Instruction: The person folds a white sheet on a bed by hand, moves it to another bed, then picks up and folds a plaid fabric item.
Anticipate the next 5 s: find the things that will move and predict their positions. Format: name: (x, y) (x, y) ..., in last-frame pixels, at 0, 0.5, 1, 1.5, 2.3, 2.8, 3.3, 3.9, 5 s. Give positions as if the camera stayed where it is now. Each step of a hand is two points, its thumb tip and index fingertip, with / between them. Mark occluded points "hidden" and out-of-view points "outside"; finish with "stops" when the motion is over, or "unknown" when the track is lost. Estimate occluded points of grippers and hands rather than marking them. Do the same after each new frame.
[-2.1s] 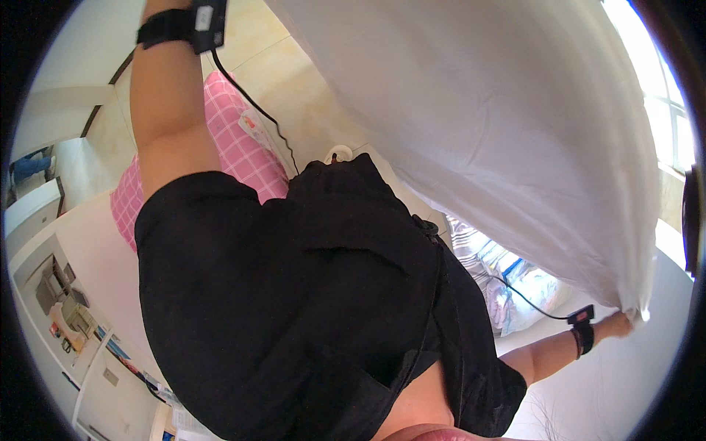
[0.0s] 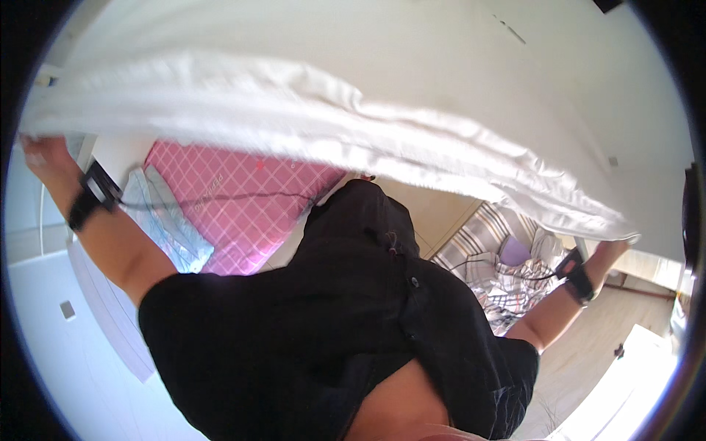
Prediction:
white sheet: (342, 110) (322, 114) (216, 13) (164, 26) (299, 129) (294, 131) (292, 137) (306, 144) (230, 117)
right hand: (621, 220)/(624, 214) (546, 141)/(545, 133) unknown

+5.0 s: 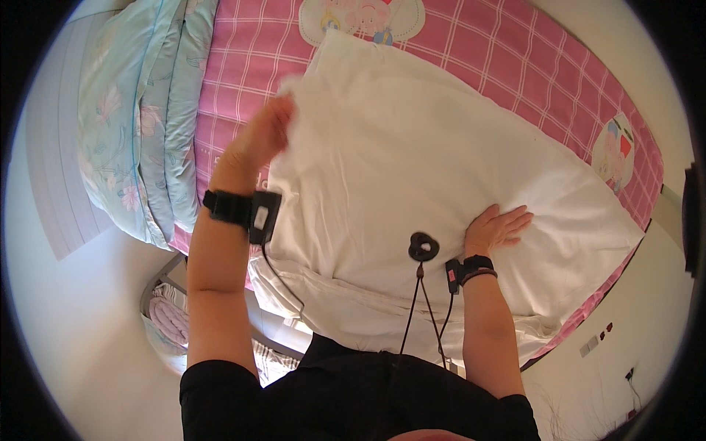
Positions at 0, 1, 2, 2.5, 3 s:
white sheet: (425, 193) (444, 190) (435, 202) (445, 205) (456, 209)
left hand: (288, 88)/(303, 96) (350, 52)/(336, 53) (277, 32)/(270, 33) (333, 98)/(338, 71) (446, 161)/(472, 126)
right hand: (497, 206)/(526, 210) (489, 208)/(523, 209) (560, 182)/(584, 173) (567, 171)/(585, 154) (521, 176)/(531, 143)

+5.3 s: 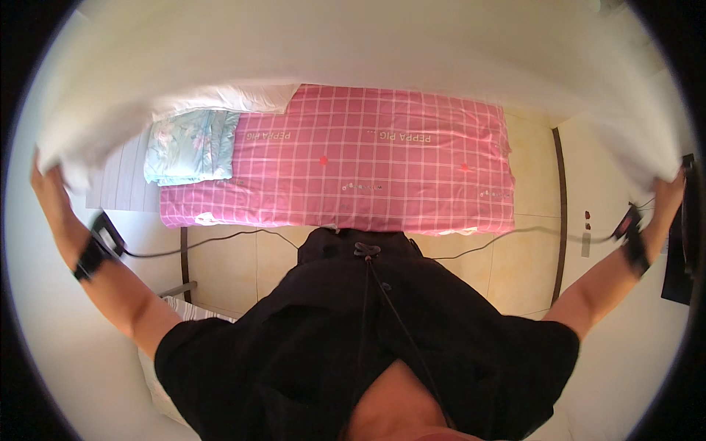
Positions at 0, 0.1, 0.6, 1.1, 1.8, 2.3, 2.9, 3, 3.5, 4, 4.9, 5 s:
white sheet: (359, 44) (362, 165) (353, 188) (357, 152) (354, 175) (345, 186) (349, 185) (352, 186) (357, 179) (357, 179) (361, 188) (359, 191)
left hand: (59, 161)/(63, 148) (90, 210)/(97, 203) (150, 268)/(152, 257) (213, 119)/(204, 113) (257, 211)/(238, 214) (238, 216)/(236, 224) (241, 236)/(237, 240) (244, 237)/(240, 239) (322, 149)/(323, 132) (302, 130)/(290, 114) (273, 132)/(271, 123) (268, 138)/(267, 133)
right hand: (664, 163)/(670, 156) (623, 209)/(631, 196) (574, 249)/(572, 238) (509, 121)/(515, 117) (475, 214)/(491, 222) (493, 209)/(492, 217) (492, 221)/(495, 227) (487, 223)/(493, 228) (383, 149)/(384, 131) (393, 108)/(403, 100) (450, 145)/(447, 142) (457, 156)/(454, 152)

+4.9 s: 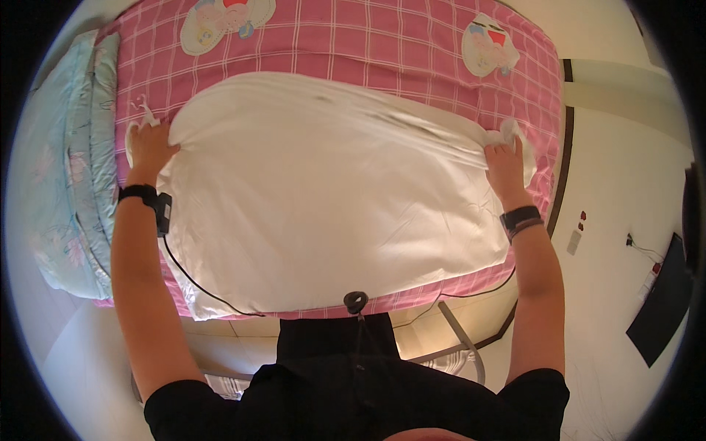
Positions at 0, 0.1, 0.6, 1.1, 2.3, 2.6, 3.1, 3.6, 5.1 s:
white sheet: (336, 193) (334, 200) (349, 196) (340, 217) (329, 227) (345, 218) (337, 223) (343, 190) (327, 243)
left hand: (173, 148)/(166, 130) (168, 169)/(164, 157) unknown
right hand: (493, 161)/(490, 155) (502, 187)/(499, 179) (625, 213)/(634, 197) (554, 318)/(559, 307) (496, 314)/(491, 306) (497, 319)/(496, 310) (514, 318)/(516, 311) (533, 192)/(533, 181) (517, 278)/(511, 279)

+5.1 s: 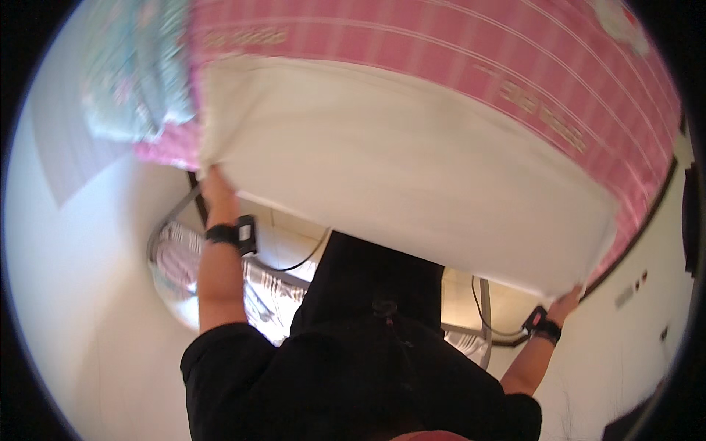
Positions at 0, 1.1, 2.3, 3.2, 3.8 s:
white sheet: (403, 160) (420, 165) (420, 165) (394, 151) (371, 140)
left hand: (214, 162)/(216, 162) (259, 85)/(252, 67) (451, 189)/(449, 157) (467, 187)/(471, 175) (350, 154)/(343, 151)
right hand: (577, 285)/(569, 282) (373, 153)/(377, 121) (576, 222)/(590, 209) (437, 247)/(453, 223) (462, 211)/(499, 192)

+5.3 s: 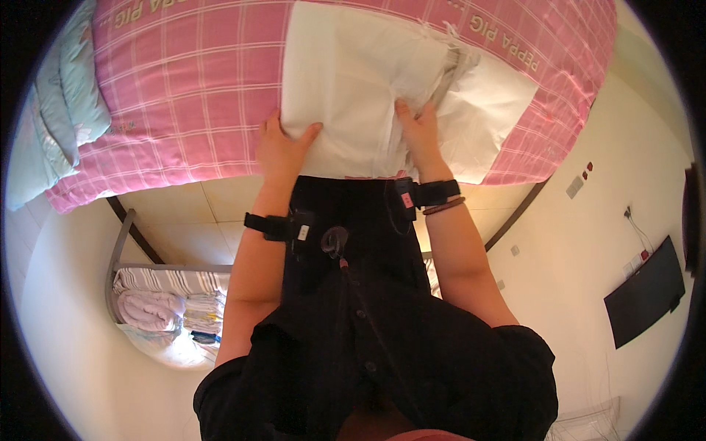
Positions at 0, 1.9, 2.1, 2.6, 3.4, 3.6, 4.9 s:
white sheet: (397, 99) (454, 104) (453, 103) (472, 120) (379, 117) (376, 107) (251, 308)
left hand: (315, 129)/(277, 111) (469, 152)/(456, 160) (468, 146)/(454, 157) (451, 170)/(442, 168) (329, 148)/(302, 148) (330, 146)/(301, 146) (276, 343)/(266, 315)
right hand: (406, 103)/(410, 96) (504, 82)/(497, 77) (506, 90)/(508, 85) (512, 134)/(502, 121) (382, 173)/(383, 155) (441, 103)/(460, 82) (268, 319)/(253, 296)

